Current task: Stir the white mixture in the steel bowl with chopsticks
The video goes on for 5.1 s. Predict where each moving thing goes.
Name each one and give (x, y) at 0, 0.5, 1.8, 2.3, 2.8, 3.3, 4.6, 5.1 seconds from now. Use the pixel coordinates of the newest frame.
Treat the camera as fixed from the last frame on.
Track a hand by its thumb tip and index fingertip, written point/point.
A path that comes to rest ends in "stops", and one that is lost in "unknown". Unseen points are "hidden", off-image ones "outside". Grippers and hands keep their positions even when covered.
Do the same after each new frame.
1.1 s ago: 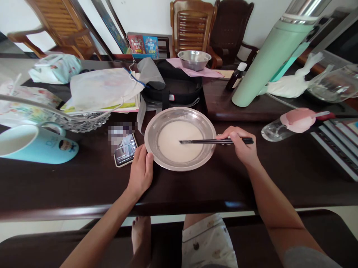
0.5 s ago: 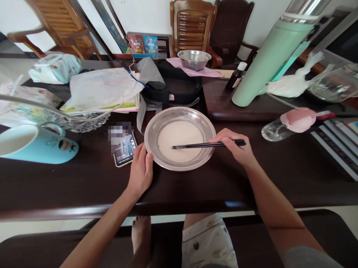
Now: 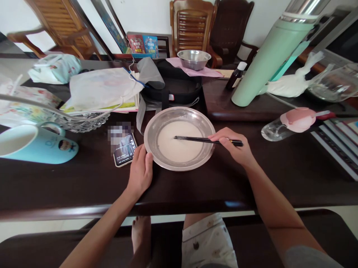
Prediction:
pair of black chopsticks: (209, 140) (214, 139) (214, 139) (217, 139) (217, 142) (212, 145) (211, 142) (214, 140)
right hand: (219, 138)/(211, 142) (225, 133)/(215, 139) (226, 132)/(215, 139) (231, 130)/(219, 138) (232, 130)/(219, 137) (226, 134)/(216, 141) stops

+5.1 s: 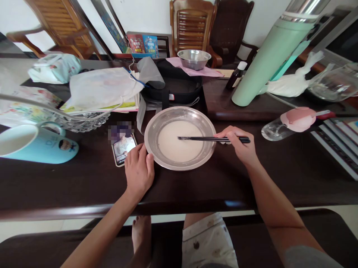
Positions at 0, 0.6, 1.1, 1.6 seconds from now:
left hand: (149, 154)/(150, 145) (153, 154)/(146, 142) (155, 156)/(144, 136) (153, 153)/(147, 130)

